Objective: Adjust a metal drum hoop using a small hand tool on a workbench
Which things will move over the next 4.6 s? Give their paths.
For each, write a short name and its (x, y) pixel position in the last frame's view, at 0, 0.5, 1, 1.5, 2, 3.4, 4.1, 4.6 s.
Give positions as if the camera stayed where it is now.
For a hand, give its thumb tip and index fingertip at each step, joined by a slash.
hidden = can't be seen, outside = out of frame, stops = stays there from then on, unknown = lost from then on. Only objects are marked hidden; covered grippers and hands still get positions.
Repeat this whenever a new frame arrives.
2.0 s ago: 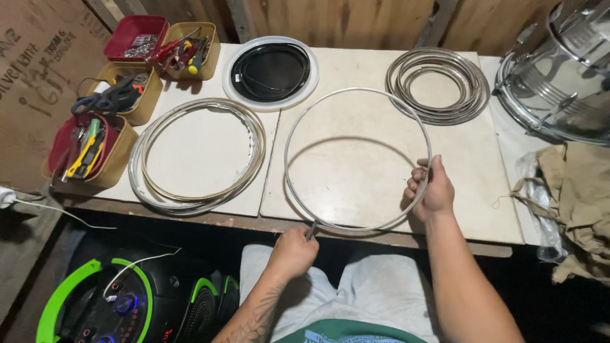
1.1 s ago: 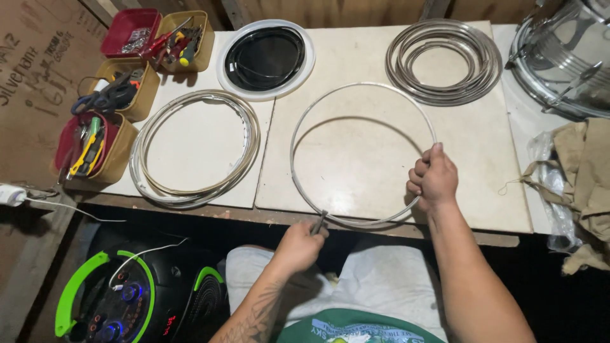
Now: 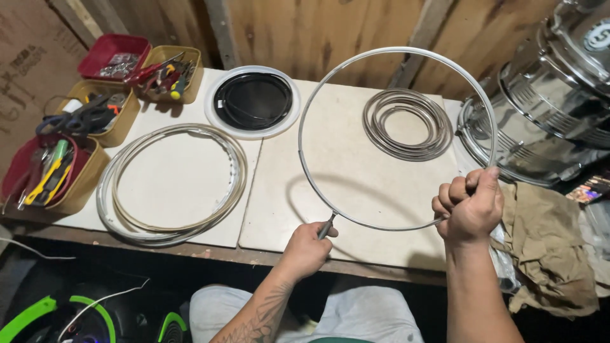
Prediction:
thin silver metal drum hoop: (397, 139) (362, 137) (361, 135) (383, 134) (403, 138) (402, 147) (391, 143) (397, 146)
small metal hand tool: (327, 227) (305, 224) (299, 221) (314, 219) (330, 223) (328, 232) (326, 229) (329, 232)
left hand: (323, 243)/(335, 236) (299, 240)/(314, 233) (296, 231)/(292, 239) (308, 234)/(323, 228) (324, 239)/(337, 236) (321, 251)/(336, 244) (323, 243)/(326, 247) (325, 248)/(336, 245)
right hand: (496, 168)/(471, 185) (458, 163)/(436, 186) (452, 158)/(430, 178) (479, 162)/(454, 182) (504, 172)/(476, 189) (504, 181)/(478, 201) (484, 177)/(467, 194) (495, 179)/(470, 199)

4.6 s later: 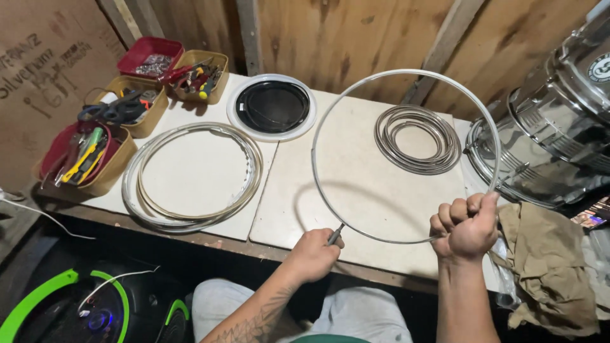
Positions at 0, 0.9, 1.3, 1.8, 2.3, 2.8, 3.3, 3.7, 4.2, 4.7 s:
thin silver metal drum hoop: (406, 156) (402, 157) (401, 154) (400, 152) (398, 156) (397, 164) (396, 170) (393, 174) stops
small metal hand tool: (335, 234) (336, 236) (336, 234) (336, 233) (335, 236) (330, 235) (313, 227) (312, 230) (312, 233) (316, 240)
left hand: (330, 248)/(341, 248) (331, 249)/(335, 254) (330, 249)/(341, 249) (333, 246)/(335, 252) (330, 251)/(337, 254) (325, 249)/(335, 249) (310, 243)/(322, 240) (308, 239)/(304, 247) (311, 243)/(306, 251) (317, 251)/(309, 260)
right hand: (498, 192)/(473, 211) (492, 186)/(470, 203) (491, 191)/(467, 208) (488, 190)/(469, 207) (483, 186)/(462, 203) (481, 190)/(462, 209) (481, 190)/(469, 206) (480, 189)/(465, 209) (486, 189)/(471, 212) (483, 191)/(469, 213)

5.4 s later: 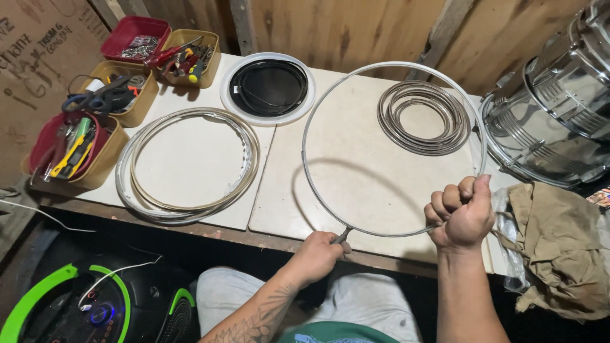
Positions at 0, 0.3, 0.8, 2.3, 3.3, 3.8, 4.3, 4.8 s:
thin silver metal drum hoop: (394, 149) (384, 143) (373, 151) (410, 149) (420, 154) (415, 156) (412, 155) (410, 157)
small metal hand tool: (341, 237) (334, 232) (301, 225) (328, 210) (325, 216) (325, 214) (323, 217) (319, 213)
left hand: (345, 250)/(348, 257) (338, 242)/(330, 251) (303, 234)/(298, 245) (324, 222)/(318, 228) (320, 231)/(321, 236) (321, 224)/(318, 233) (319, 229)/(325, 235) (315, 223)/(312, 231)
right hand: (488, 175)/(466, 197) (474, 174)/(451, 198) (481, 159)/(454, 183) (517, 169)/(486, 199) (523, 169)/(498, 199) (519, 168)/(494, 198) (515, 164)/(493, 194) (512, 170)/(489, 199)

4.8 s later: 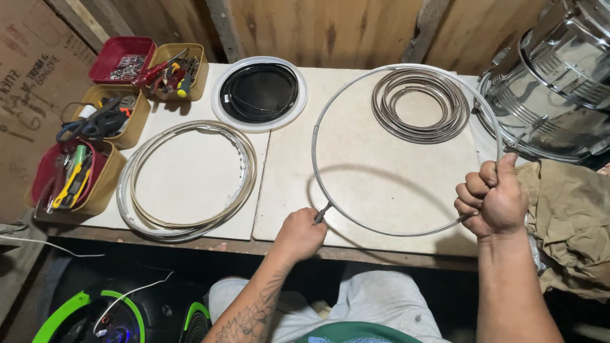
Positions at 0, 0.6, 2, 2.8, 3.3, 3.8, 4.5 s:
small metal hand tool: (321, 214) (320, 216) (333, 216) (331, 219) stops
left hand: (318, 226)/(316, 233) (316, 230)/(327, 232) (333, 229)/(331, 236) (333, 228)/(331, 239) (328, 231)/(327, 241) (329, 233)/(327, 243) (332, 232)/(338, 237)
right hand: (514, 153)/(492, 184) (509, 150)/(489, 183) (509, 159)/(483, 194) (515, 156)/(492, 189) (515, 158)/(487, 190) (508, 160)/(483, 192) (513, 152)/(488, 185)

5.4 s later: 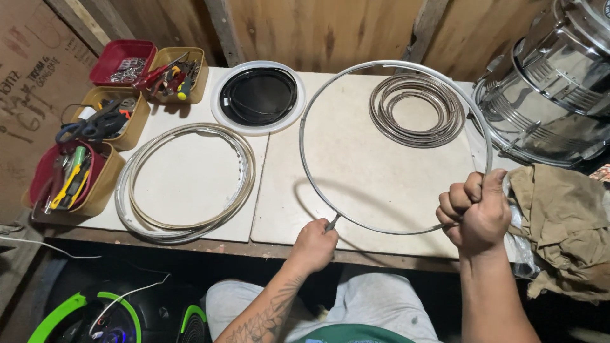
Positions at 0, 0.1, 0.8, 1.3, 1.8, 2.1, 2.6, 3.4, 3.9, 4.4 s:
left hand: (330, 234)/(325, 242) (328, 234)/(324, 242) (338, 235)/(338, 243) (330, 234)/(326, 241) (327, 235)/(339, 237) (335, 233)/(331, 244) (331, 236)/(327, 244) (335, 233)/(337, 242) stops
right hand: (505, 168)/(477, 199) (508, 165)/(478, 195) (504, 161)/(477, 192) (503, 165)/(474, 194) (503, 162)/(475, 190) (500, 164)/(472, 192) (498, 158)/(472, 183) (491, 171)/(466, 197) (489, 163)/(465, 189) (487, 167)/(463, 193)

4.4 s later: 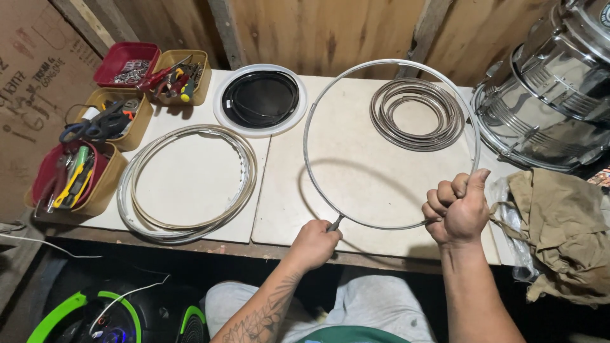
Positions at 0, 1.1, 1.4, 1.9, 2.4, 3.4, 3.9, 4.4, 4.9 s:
thin silver metal drum hoop: (392, 144) (366, 182) (362, 185) (359, 184) (357, 185) (366, 190) (367, 186) (364, 183) (361, 183)
small metal hand tool: (335, 225) (331, 236) (335, 236) (336, 236) (335, 235) (338, 237) (339, 234) (337, 233) (335, 231)
left hand: (334, 236)/(338, 242) (332, 247)/(332, 255) (329, 245)/(333, 261) (331, 244)/(335, 258) (333, 242)/(330, 254) (337, 244)/(331, 251) (340, 238)/(334, 243) (337, 233)/(334, 243) (335, 232)/(331, 234)
right hand: (488, 169)/(464, 195) (434, 186)/(406, 192) (436, 191)/(409, 195) (426, 192)/(411, 193) (420, 190)/(409, 193) (425, 193)/(413, 193) (425, 191)/(415, 191) (421, 191)/(411, 190) (416, 190)/(407, 190)

